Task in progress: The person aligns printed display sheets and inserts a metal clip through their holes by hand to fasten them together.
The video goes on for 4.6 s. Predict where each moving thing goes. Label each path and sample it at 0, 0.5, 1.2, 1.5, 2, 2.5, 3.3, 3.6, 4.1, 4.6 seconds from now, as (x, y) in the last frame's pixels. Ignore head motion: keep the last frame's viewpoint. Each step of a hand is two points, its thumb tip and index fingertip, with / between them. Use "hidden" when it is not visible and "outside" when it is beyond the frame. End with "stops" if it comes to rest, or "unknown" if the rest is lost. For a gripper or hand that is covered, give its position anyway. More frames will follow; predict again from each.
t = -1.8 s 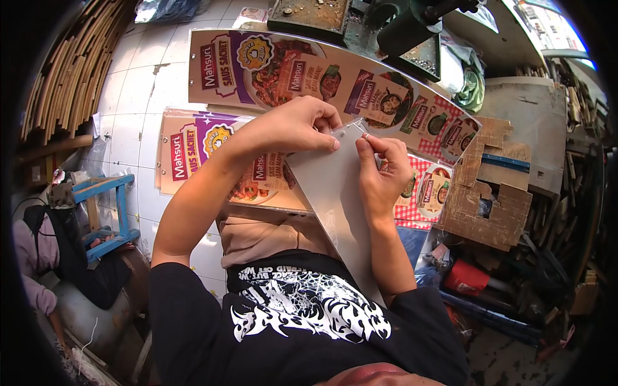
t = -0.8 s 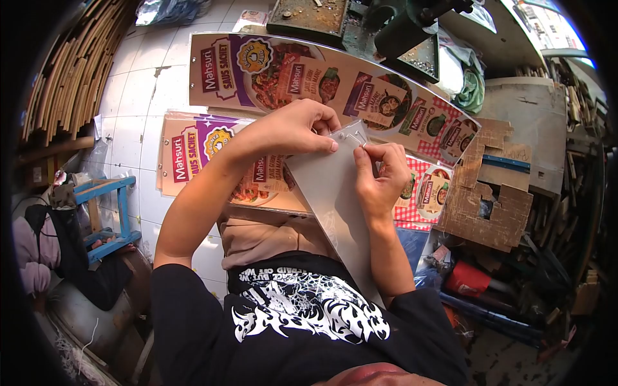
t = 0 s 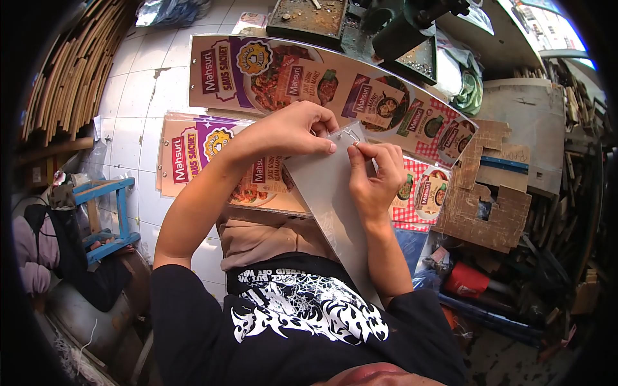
small metal clip: (353, 139) (350, 142) (353, 146) (353, 147) (360, 140) (355, 141) (352, 147) (353, 148) (354, 152) (350, 142)
right hand: (353, 148)/(360, 148) (354, 152)/(356, 154) (350, 158)/(356, 163) (351, 159)/(356, 166) (354, 150)/(361, 152) (355, 153)/(360, 154) (348, 158)/(358, 164) (350, 161)/(359, 169) (354, 163)/(359, 170) (348, 150)/(356, 154)

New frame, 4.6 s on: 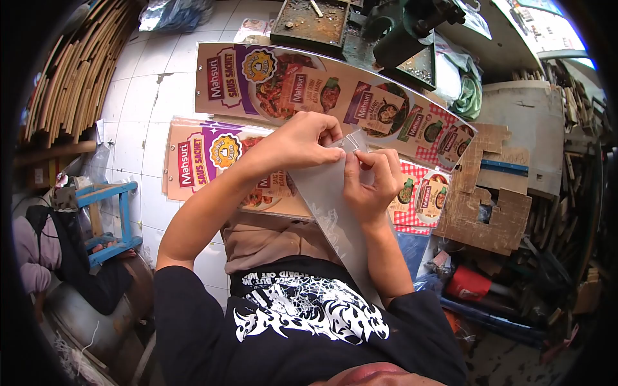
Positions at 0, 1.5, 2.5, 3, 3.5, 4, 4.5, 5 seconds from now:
right hand: (350, 155)/(358, 159) (353, 152)/(359, 135) (354, 155)/(358, 146) (354, 155)/(359, 143) (354, 156)/(358, 145) (357, 152)/(362, 142) (354, 156)/(359, 148) (353, 153)/(358, 142)

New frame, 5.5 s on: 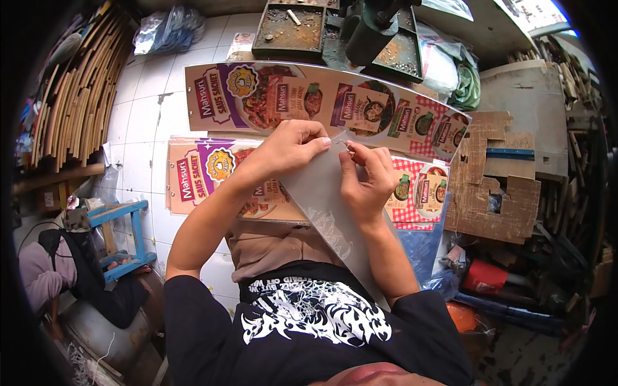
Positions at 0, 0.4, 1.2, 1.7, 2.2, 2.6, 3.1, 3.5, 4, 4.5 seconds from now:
small metal clip: (344, 146) (337, 147) (335, 149) (334, 150) (333, 148) (331, 148) (328, 147) (331, 147) (329, 150) (339, 145)
right hand: (344, 155)/(350, 143) (340, 156)/(343, 146) (344, 159)/(343, 153) (342, 160)/(342, 152) (340, 157)/(342, 148) (337, 156)/(339, 147) (337, 154)/(338, 147) (337, 153)/(340, 147) (338, 157)/(338, 150) (343, 152)/(345, 143)

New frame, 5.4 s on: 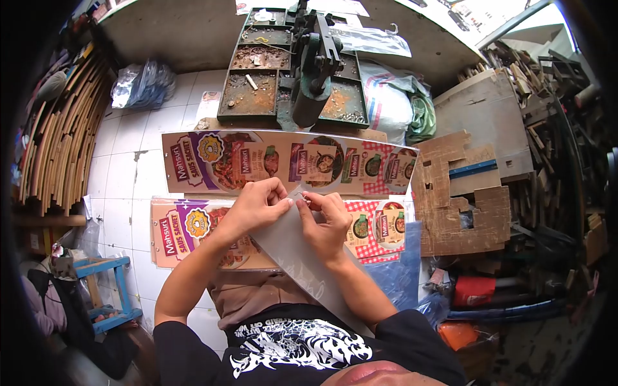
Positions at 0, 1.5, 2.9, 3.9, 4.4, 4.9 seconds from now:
left hand: (290, 203)/(283, 203) (284, 203)/(282, 201) (279, 205)/(283, 202) (285, 202)/(284, 201) (277, 212)/(283, 202) (274, 213)/(284, 202)

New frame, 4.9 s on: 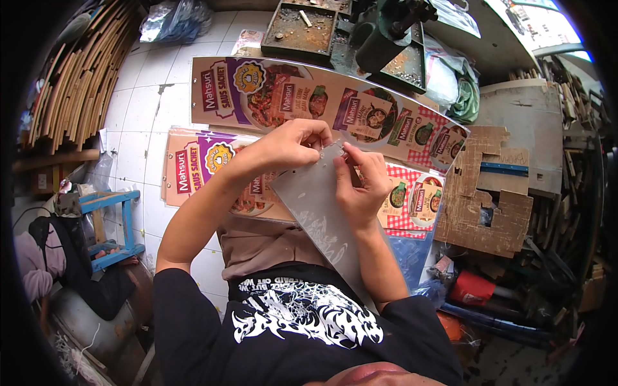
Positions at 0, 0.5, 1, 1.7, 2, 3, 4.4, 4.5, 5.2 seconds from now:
small metal clip: (342, 150) (328, 153) (327, 155) (327, 154) (327, 154) (331, 155) (339, 156) stops
left hand: (312, 161)/(325, 150) (311, 161)/(324, 150) (312, 161)/(324, 150) (312, 162)/(323, 150) (313, 160)/(323, 149) (321, 166)/(322, 152) (319, 165)/(320, 146) (314, 156)/(317, 139) (304, 155)/(316, 151)
right hand: (339, 160)/(346, 145) (330, 163)/(336, 151) (331, 162)/(335, 153) (332, 161)/(336, 153) (333, 162)/(336, 154) (335, 161)/(339, 150) (341, 162)/(345, 157) stops

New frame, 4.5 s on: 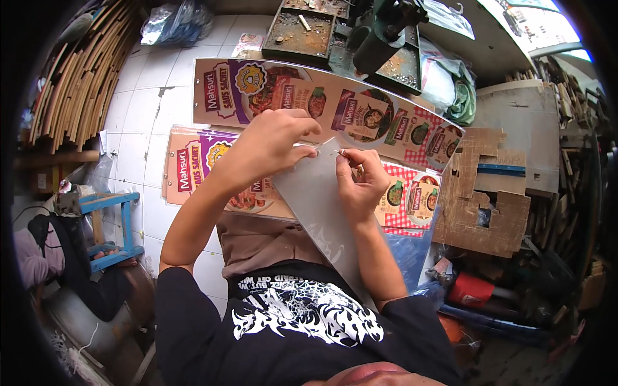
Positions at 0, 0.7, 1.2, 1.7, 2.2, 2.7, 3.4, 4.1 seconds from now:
printed display sheets with grey back: (327, 212) (332, 217) (329, 216) (330, 217) (325, 214) (328, 213) (332, 214) (342, 228)
small metal clip: (337, 152) (337, 151) (338, 150) (340, 150) (343, 150) (343, 146) (344, 142) (349, 144)
left hand: (313, 154)/(316, 137) (303, 153)/(314, 149) (307, 153)/(311, 147) (308, 154)/(313, 148) (310, 152)/(314, 146) (276, 118)/(280, 111) (314, 161)/(314, 140) (319, 162)/(323, 143)
right hand: (340, 158)/(343, 154) (341, 157)/(344, 151) (341, 158)/(344, 152) (342, 157)/(345, 151) (344, 155)/(348, 151) (346, 152)/(350, 148) (345, 149)/(350, 142) (364, 150)/(360, 141)

